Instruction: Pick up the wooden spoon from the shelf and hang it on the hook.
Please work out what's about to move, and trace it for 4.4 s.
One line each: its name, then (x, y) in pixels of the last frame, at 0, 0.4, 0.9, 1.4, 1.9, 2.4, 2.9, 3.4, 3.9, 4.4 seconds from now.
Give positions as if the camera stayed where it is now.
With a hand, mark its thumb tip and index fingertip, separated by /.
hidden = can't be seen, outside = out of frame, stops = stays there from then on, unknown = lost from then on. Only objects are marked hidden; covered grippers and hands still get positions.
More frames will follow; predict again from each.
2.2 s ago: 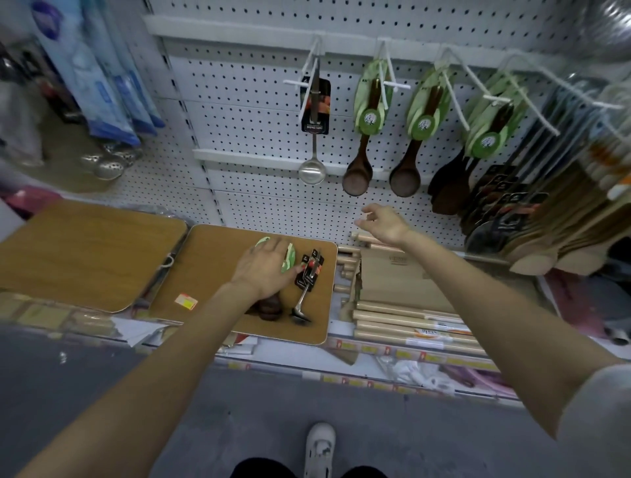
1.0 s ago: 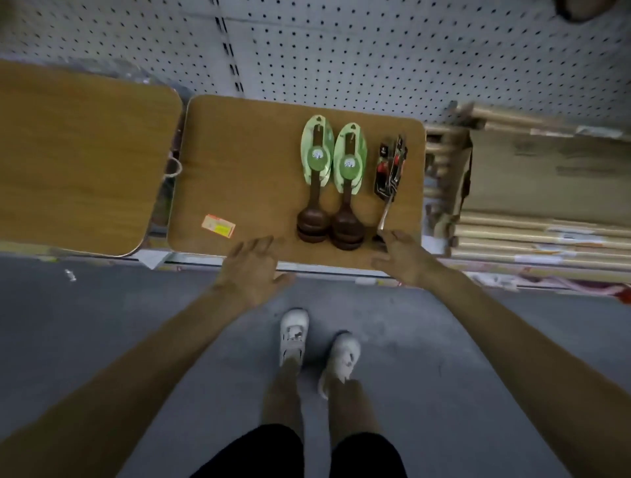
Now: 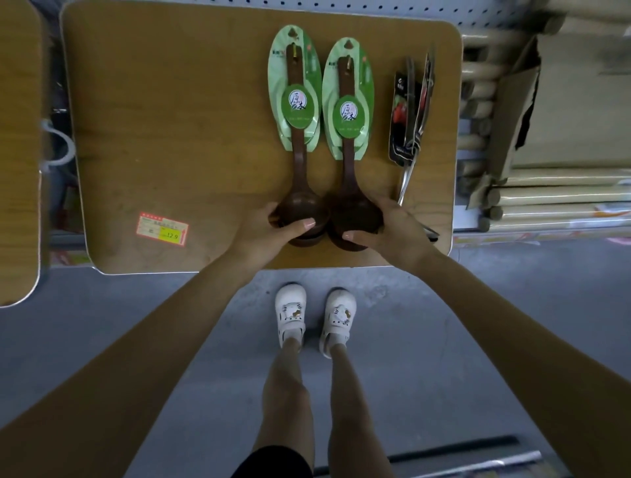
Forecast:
wooden spoon with green card: (298, 133) (301, 133) (351, 124) outside hidden hidden hidden hidden hidden hidden
wooden spoon with green card: (348, 141) (345, 141) (410, 124) outside hidden hidden hidden hidden hidden hidden
left hand: (313, 219)/(302, 205) (293, 213)/(288, 202) (324, 280)/(312, 240) outside outside unknown
right hand: (344, 235)/(360, 192) (342, 222)/(353, 193) (391, 293)/(410, 230) outside outside unknown

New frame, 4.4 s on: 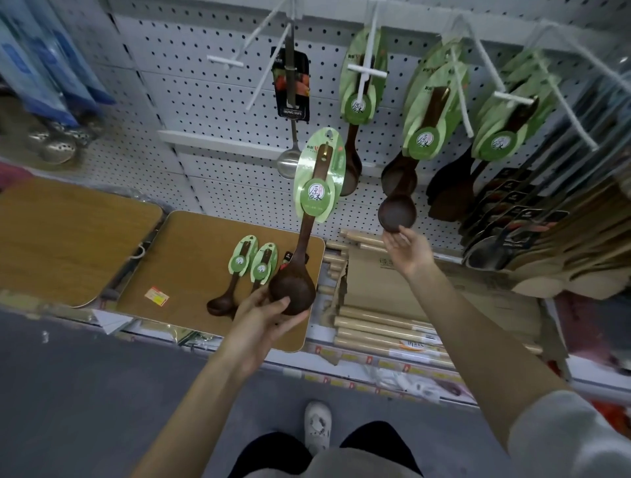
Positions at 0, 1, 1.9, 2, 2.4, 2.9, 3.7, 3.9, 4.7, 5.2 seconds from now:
wooden spoon with green card: (309, 219) (332, 256) (338, 213) (339, 206) (348, 154) (351, 140) (353, 135) stops
left hand: (292, 302)/(294, 285) (288, 358)/(293, 324) (314, 333)/(314, 293) (316, 320)/(313, 281) (330, 256)/(326, 231) (295, 235)/(287, 224) (224, 275)/(222, 250) (215, 286)/(218, 257) (216, 312)/(217, 291) (226, 312)/(221, 293)
right hand: (394, 230)/(392, 229) (318, 272)/(314, 277) (332, 230)/(327, 238) (331, 225)/(327, 231) (340, 180)/(340, 183) (340, 162)/(341, 163) (312, 228)/(333, 208) (290, 269)/(303, 243) (238, 321)/(252, 304) (230, 322)/(253, 298)

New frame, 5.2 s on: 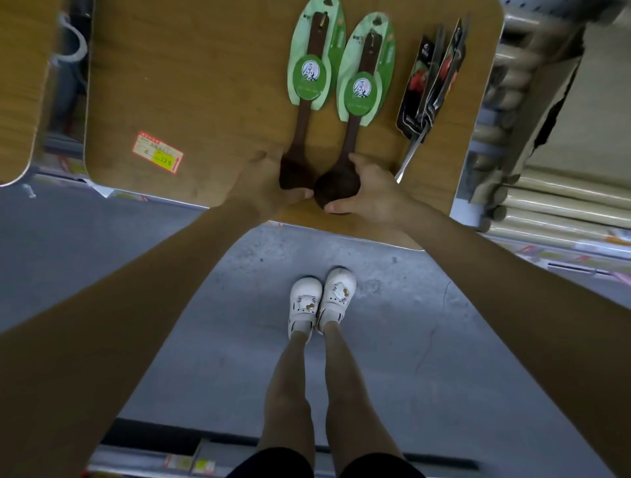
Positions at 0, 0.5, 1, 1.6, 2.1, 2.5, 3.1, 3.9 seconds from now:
wooden spoon with green card: (306, 102) (290, 155) hidden hidden hidden hidden hidden hidden
wooden spoon with green card: (355, 116) (354, 165) hidden hidden hidden hidden hidden hidden
left hand: (313, 189)/(290, 145) (288, 253)/(296, 228) outside/(613, 414) unknown
right hand: (323, 209)/(350, 155) (335, 276)/(326, 234) outside unknown

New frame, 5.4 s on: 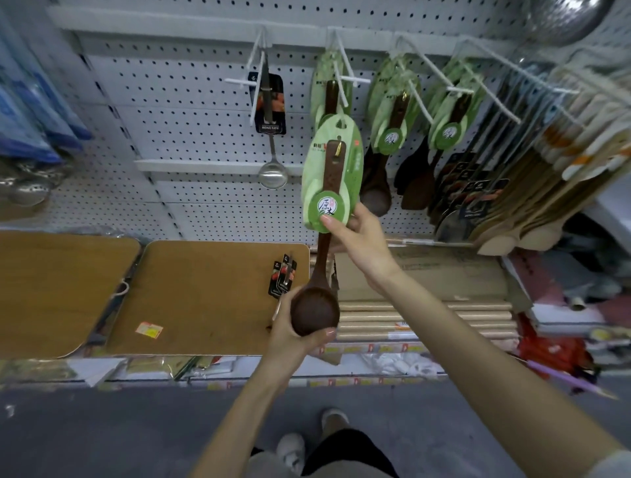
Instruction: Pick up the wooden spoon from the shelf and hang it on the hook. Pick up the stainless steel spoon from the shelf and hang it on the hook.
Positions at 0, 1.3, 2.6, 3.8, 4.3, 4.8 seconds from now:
wooden spoon with green card: (325, 228) (329, 168) (330, 146) stops
left hand: (336, 335)/(312, 288) (334, 262)/(313, 241) (301, 264)/(289, 233) (252, 331)/(254, 307) (269, 321)/(273, 320) (263, 318)/(266, 322)
right hand: (323, 218)/(329, 206) (335, 210)/(334, 210) (331, 231)/(338, 210) (282, 335)/(283, 322) (279, 329)/(278, 330) (272, 329)/(278, 328)

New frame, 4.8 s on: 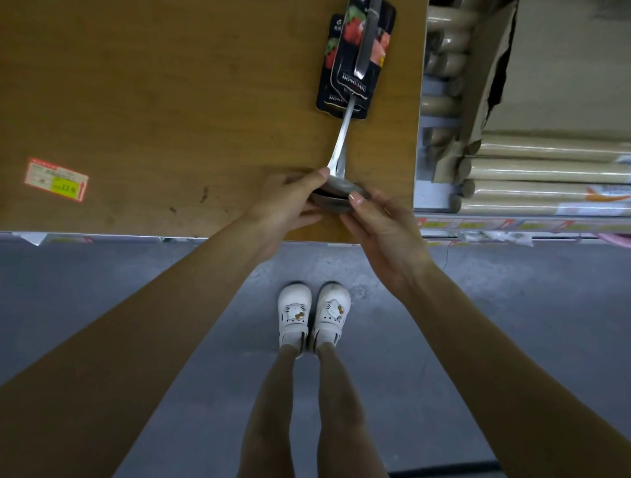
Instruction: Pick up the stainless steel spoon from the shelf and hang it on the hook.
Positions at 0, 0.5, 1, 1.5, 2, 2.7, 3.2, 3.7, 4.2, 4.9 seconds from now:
steel ladle with black card: (353, 97) (319, 151) (291, 135) (300, 18) hidden hidden hidden hidden hidden hidden
steel ladle with black card: (342, 112) (310, 173) (341, 192) hidden hidden hidden hidden hidden hidden hidden
left hand: (329, 170)/(332, 178) (296, 247)/(310, 247) (259, 251)/(281, 243) (140, 400)/(218, 350) unknown
right hand: (350, 197)/(352, 188) (337, 251)/(321, 247) (368, 288)/(352, 276) (491, 426)/(438, 350) unknown

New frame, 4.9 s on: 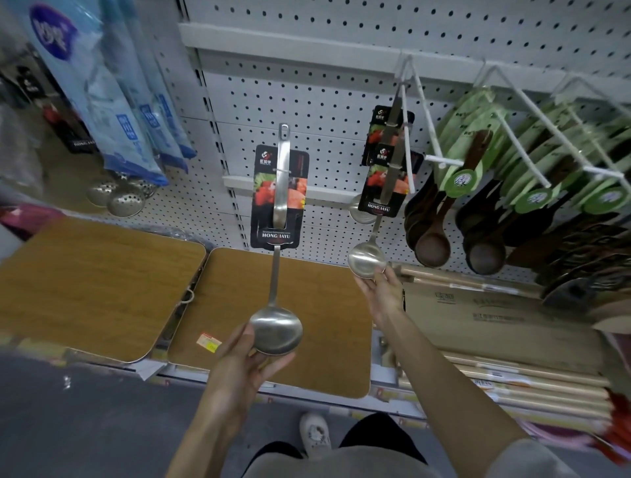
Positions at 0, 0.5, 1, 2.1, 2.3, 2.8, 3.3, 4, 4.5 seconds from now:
steel ladle with black card: (277, 241) (278, 244) (270, 241) (287, 253) (311, 266) (368, 301) (378, 286) (378, 215) (377, 211)
steel ladle with black card: (381, 211) (381, 191) (379, 189) (376, 181) stops
left hand: (255, 324)/(273, 315) (258, 323)/(275, 316) (252, 320)/(271, 311) (261, 330)/(274, 321) (280, 342)/(295, 334) (330, 381)/(341, 364) (356, 401)/(357, 355) (340, 317)/(331, 292) (333, 307)/(326, 287)
right hand: (375, 269)/(372, 257) (377, 252)/(374, 241) (373, 247)/(370, 243) (362, 250)/(351, 253) (335, 271)/(329, 260) (373, 286)/(370, 278) (380, 268)/(377, 259) (382, 206)/(380, 199) (381, 201)/(381, 194)

